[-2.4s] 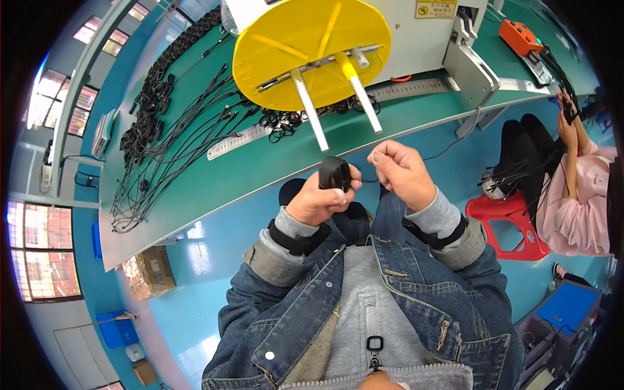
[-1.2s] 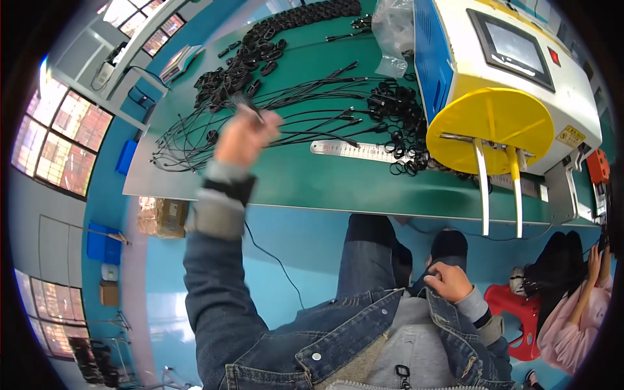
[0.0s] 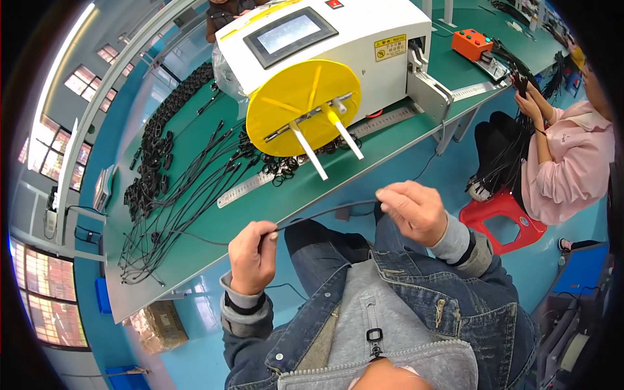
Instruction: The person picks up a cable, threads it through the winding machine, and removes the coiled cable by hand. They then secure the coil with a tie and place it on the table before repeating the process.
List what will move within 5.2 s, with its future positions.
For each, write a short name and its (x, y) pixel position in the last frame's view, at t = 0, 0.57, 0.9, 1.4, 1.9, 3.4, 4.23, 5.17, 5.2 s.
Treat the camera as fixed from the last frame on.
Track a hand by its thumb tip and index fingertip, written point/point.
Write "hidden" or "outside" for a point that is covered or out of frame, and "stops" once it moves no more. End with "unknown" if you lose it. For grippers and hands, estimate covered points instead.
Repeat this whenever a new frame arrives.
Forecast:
black cable: (293, 223) (334, 122) (322, 115) (305, 124) (317, 151) (337, 145) (363, 159) (354, 207) (355, 208)
left hand: (273, 233)/(273, 229) (319, 135)/(318, 130) (313, 124)/(309, 122) (298, 146)/(293, 140) (297, 174)/(289, 160) (333, 160)/(303, 124) (362, 172)/(348, 162) (356, 194)/(356, 206) (358, 191)/(362, 205)
right hand: (389, 203)/(384, 186) (360, 122)/(363, 115) (346, 111)/(351, 109) (381, 156)/(383, 155) (374, 190)/(376, 191) (342, 159)/(343, 105) (355, 165)/(363, 140) (358, 198)/(361, 189) (359, 199)/(361, 190)

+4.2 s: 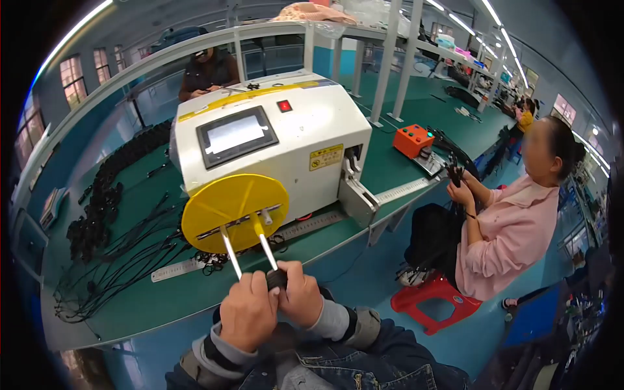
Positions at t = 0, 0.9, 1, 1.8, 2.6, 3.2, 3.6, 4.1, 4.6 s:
black cable: (277, 280) (273, 310) (274, 311) (279, 319) (280, 320) (246, 299) (243, 302) (271, 312) (267, 308)
small black tie: hidden hidden hidden hidden hidden (270, 295) (265, 321) (264, 298) (278, 303)
left hand: (275, 292)/(262, 282) (275, 301)/(276, 309) (276, 298)/(281, 309) (291, 322)/(284, 332) (291, 334)/(288, 332) (265, 301)/(262, 296) (262, 308)/(259, 304) (283, 324)/(281, 320) (282, 320)/(273, 300)
right hand: (270, 283)/(279, 262) (278, 302)/(280, 295) (278, 303)/(280, 296) (283, 316)/(281, 312) (279, 319)/(275, 308) (272, 290)/(271, 293) (278, 318)/(274, 323) (278, 313)/(266, 297) (284, 297)/(281, 296)

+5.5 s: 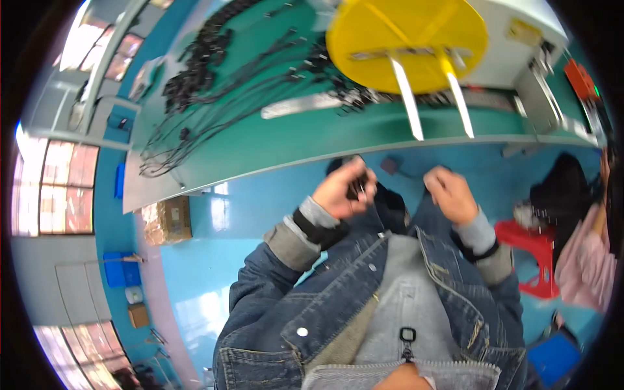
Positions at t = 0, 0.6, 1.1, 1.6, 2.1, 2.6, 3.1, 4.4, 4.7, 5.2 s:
black cable: (357, 182) (187, 93) hidden hidden hidden hidden hidden hidden hidden hidden
black cable: hidden hidden (171, 85) (422, 175) (480, 69) (472, 43) (469, 50) (490, 87) (484, 92) (499, 103)
left hand: (361, 168)/(374, 183) (233, 102)/(230, 97) (179, 81)/(184, 81) (384, 176)/(387, 170) (461, 71)/(460, 60) (457, 48)/(454, 41) (440, 66)/(436, 47) (481, 112)/(469, 47) (478, 111)/(457, 41) (499, 121)/(493, 94)
right hand: (431, 182)/(430, 188) (398, 224)/(402, 226) (404, 218)/(408, 219) (516, 180)/(543, 154) (520, 93)/(531, 82) (501, 69)/(508, 63) (515, 167)/(515, 166) (494, 114)/(514, 83) (483, 118)/(504, 55) (484, 109)/(509, 89)

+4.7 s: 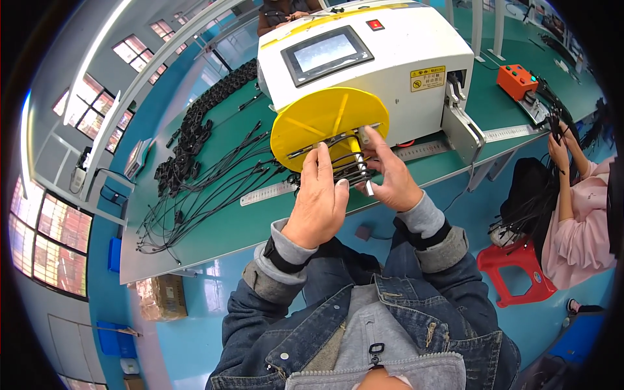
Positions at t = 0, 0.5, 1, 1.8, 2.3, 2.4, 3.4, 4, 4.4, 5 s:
black cable: (348, 169) (358, 172) (369, 218) (383, 229) (371, 240) (365, 238) (349, 240) (353, 232) (368, 221) (343, 186)
small black tie: hidden hidden hidden hidden hidden hidden (368, 162) (382, 154) (386, 150) (357, 183)
left hand: (341, 184)/(320, 146) (356, 185)/(347, 170) (369, 229)/(357, 223) (389, 216)/(396, 221) (382, 257)/(378, 250) (372, 256)/(368, 251) (361, 253)/(359, 248) (368, 243)/(365, 238) (383, 230)/(379, 228) (359, 190)/(353, 182)
right hand: (354, 185)/(367, 132) (353, 179)/(369, 158) (369, 216)/(377, 204) (380, 220)/(389, 206) (370, 236)/(369, 225) (364, 239)/(364, 227) (368, 221)/(362, 206) (387, 162)/(386, 160) (390, 158)/(391, 158) (362, 188)/(363, 187)

